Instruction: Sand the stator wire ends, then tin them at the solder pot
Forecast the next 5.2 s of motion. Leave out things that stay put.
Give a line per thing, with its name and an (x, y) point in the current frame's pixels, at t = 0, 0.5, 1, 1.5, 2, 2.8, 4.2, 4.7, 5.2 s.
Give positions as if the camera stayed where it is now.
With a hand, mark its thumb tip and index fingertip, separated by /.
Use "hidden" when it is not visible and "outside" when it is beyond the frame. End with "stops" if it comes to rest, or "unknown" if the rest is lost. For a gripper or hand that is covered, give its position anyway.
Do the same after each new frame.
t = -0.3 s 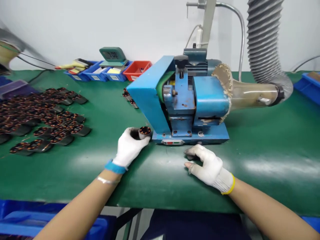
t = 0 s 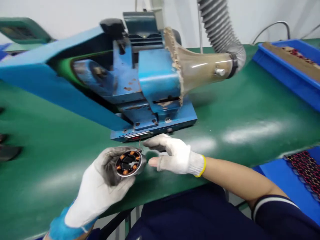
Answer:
copper-wound metal stator: (129, 163) (155, 142) (158, 110) (159, 115) (151, 133) (154, 138) (160, 110) (161, 119) (161, 138)
left hand: (131, 171)/(123, 154) (162, 148)/(153, 131) (165, 119)/(154, 110) (168, 124)/(152, 111) (163, 141)/(147, 117) (165, 143)/(155, 127) (175, 111)/(153, 108) (178, 119)/(152, 117) (169, 133)/(154, 131)
right hand: (140, 170)/(141, 147) (158, 130)/(166, 122) (146, 120)/(156, 113) (150, 125)/(157, 106) (154, 152)/(153, 121) (178, 107)/(174, 113) (162, 120)/(160, 102) (157, 128)/(161, 111) (154, 130)/(164, 127)

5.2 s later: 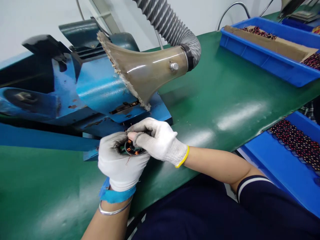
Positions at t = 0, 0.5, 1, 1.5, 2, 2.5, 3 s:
copper-wound metal stator: (134, 145) (131, 132) (125, 116) (130, 134) (134, 144) (124, 123) (126, 117)
left hand: (146, 138)/(129, 140) (144, 137)/(128, 124) (136, 121)/(132, 118) (141, 140)/(126, 127) (146, 142)/(129, 137) (132, 126)/(112, 123) (136, 120)/(113, 120)
right hand: (116, 140)/(130, 134) (112, 149)/(128, 128) (102, 118)/(122, 124) (112, 150)/(127, 126) (134, 124)/(140, 124) (106, 131)/(117, 125) (118, 123)/(121, 117)

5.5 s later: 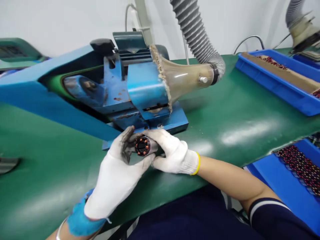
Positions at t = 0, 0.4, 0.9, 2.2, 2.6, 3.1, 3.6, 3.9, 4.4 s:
copper-wound metal stator: (144, 145) (150, 150) (155, 143) (155, 137) (149, 136) (153, 141) (152, 144) (148, 143) (150, 136)
left hand: (152, 150)/(134, 126) (143, 141)/(134, 140) (131, 121)/(121, 126) (164, 144)/(149, 121) (157, 144)/(146, 122) (159, 145)/(151, 133) (155, 148)/(154, 135) (153, 149)/(152, 137) (160, 140)/(148, 127)
right hand: (148, 161)/(139, 134) (148, 157)/(140, 135) (148, 153)/(151, 131) (143, 147)/(146, 126) (149, 160)/(148, 119) (152, 133)/(162, 138) (165, 149)/(157, 134) (169, 133)/(165, 121) (160, 140)/(164, 129)

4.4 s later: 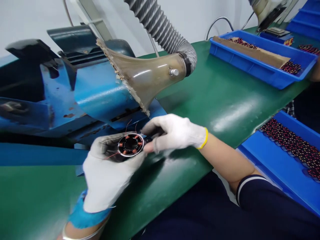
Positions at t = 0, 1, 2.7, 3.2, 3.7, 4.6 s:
copper-wound metal stator: (131, 145) (124, 122) hidden (125, 127) (125, 121) (120, 127)
left hand: (143, 148)/(126, 137) (138, 123)/(119, 123) unknown
right hand: (140, 149)/(144, 135) (120, 140)/(124, 119) (127, 139)/(140, 133) (107, 143)/(122, 121) unknown

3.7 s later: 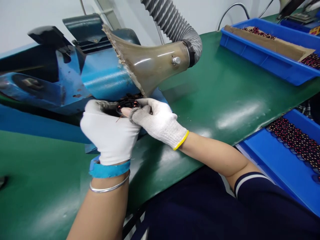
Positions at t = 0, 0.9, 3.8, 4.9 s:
copper-wound metal stator: (128, 107) (122, 112) hidden hidden
copper-wound metal stator: hidden hidden (30, 137) (142, 126)
left hand: (137, 109)/(119, 108) (133, 115)/(122, 116) (47, 127)/(43, 129) (137, 136)/(120, 121)

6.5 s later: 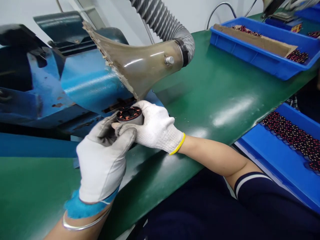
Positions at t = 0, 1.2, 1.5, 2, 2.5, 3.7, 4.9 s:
copper-wound metal stator: (129, 116) (136, 136) (131, 130) (119, 117) (120, 115) (125, 121) (123, 122)
left hand: (136, 129)/(122, 117) (138, 156)/(127, 114) (146, 142)/(126, 123) (136, 125)/(120, 112) (131, 120)/(118, 113) (137, 126)/(116, 124) (138, 126)/(121, 117)
right hand: (107, 133)/(124, 113) (127, 165)/(120, 125) (120, 152)/(129, 120) (112, 126)/(110, 111) (111, 123)/(108, 112) (111, 126)/(124, 123) (109, 142)/(117, 113)

